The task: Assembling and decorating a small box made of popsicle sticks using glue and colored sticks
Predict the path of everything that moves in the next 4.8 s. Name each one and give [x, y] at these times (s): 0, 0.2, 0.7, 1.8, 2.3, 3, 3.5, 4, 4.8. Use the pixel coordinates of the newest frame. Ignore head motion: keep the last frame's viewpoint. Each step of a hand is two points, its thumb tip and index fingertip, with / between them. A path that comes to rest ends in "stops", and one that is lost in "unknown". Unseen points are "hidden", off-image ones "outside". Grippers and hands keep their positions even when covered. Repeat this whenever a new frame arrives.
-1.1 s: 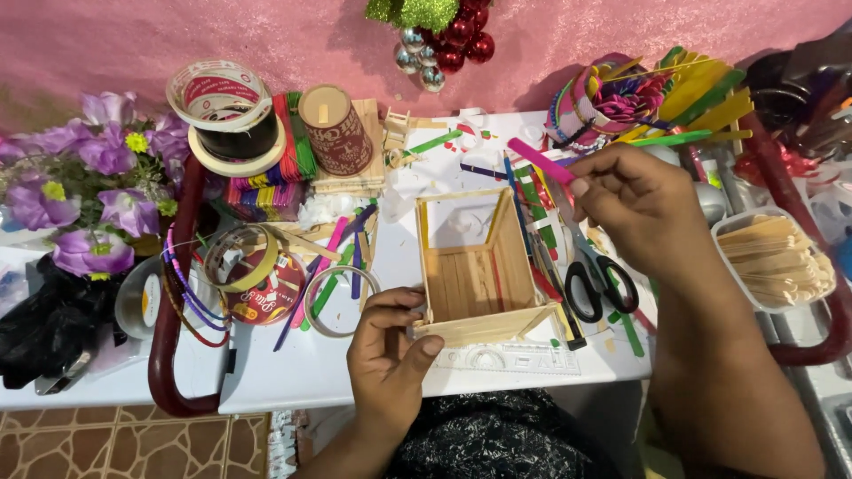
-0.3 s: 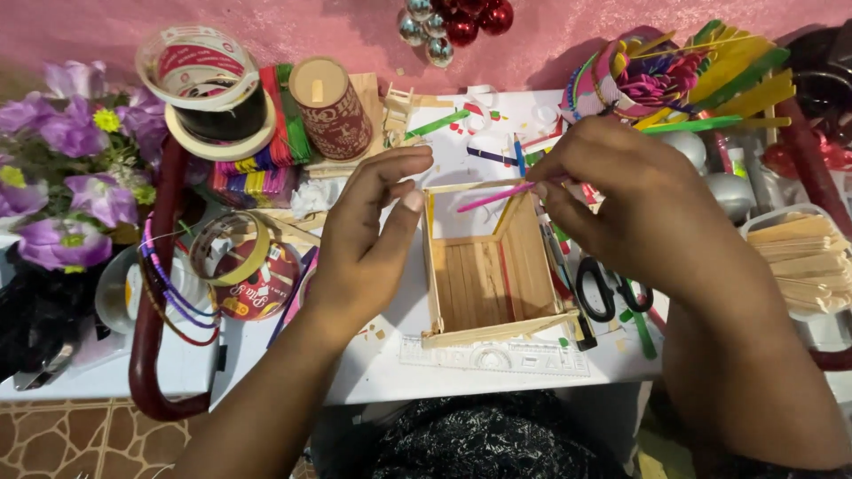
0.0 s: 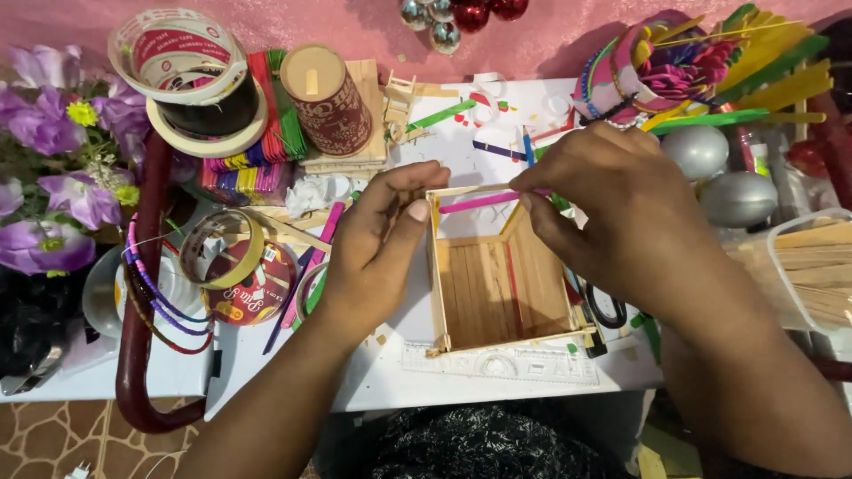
pink popsicle stick: [495, 200] [488, 197] [485, 194] [528, 183] [460, 240] [359, 198] [409, 207] [491, 72] [450, 38]
black-handled scissors: [602, 295] [602, 295] [602, 295] [602, 295] [602, 295] [617, 249] [664, 220] [683, 137] [651, 160]
left hand: [421, 206]/[432, 171] [420, 206]/[432, 173] [418, 207]/[431, 174] [421, 218]/[433, 174] [468, 243]/[494, 227] [342, 190]/[381, 183] [459, 214]/[436, 190] [531, 77]/[491, 60] [480, 47]/[524, 33]
right hand: [530, 197]/[520, 193] [523, 194]/[522, 192] [519, 195]/[524, 195] [553, 187]/[561, 185] [635, 222]/[643, 202] [623, 305]/[632, 256] [662, 287]/[664, 232] [671, 253]/[636, 169] [642, 251]/[622, 173]

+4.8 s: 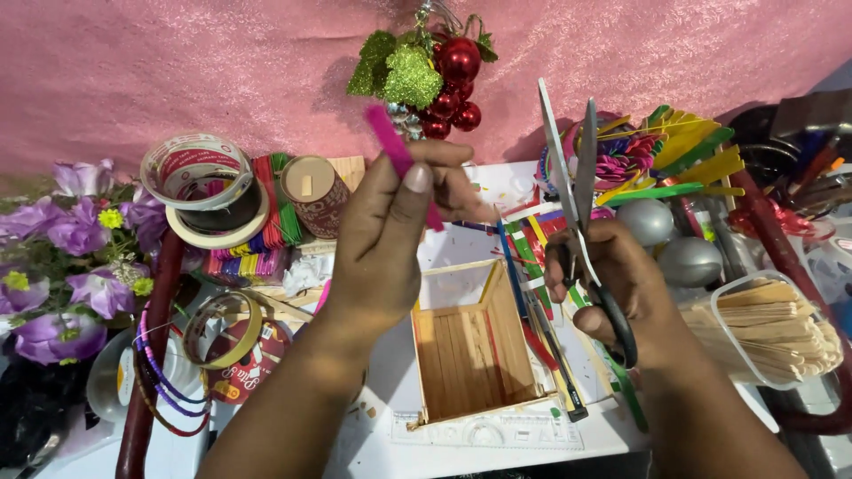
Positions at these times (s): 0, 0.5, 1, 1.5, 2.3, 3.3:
pink popsicle stick: [406, 168] [505, 228] [520, 237] [516, 241] [508, 233] [454, 282]
black-handled scissors: [583, 242] [553, 268] [555, 271] [552, 277] [557, 266] [566, 302]
left hand: [427, 175]/[463, 160] [483, 246]/[505, 234] [502, 248]/[492, 283] [497, 252]/[491, 286] [493, 240]/[487, 278] [415, 281]/[416, 273]
right hand: [583, 319]/[565, 251] [549, 349]/[552, 261] [566, 351]/[553, 271] [567, 353]/[539, 279] [551, 332]/[554, 275] [588, 303]/[589, 293]

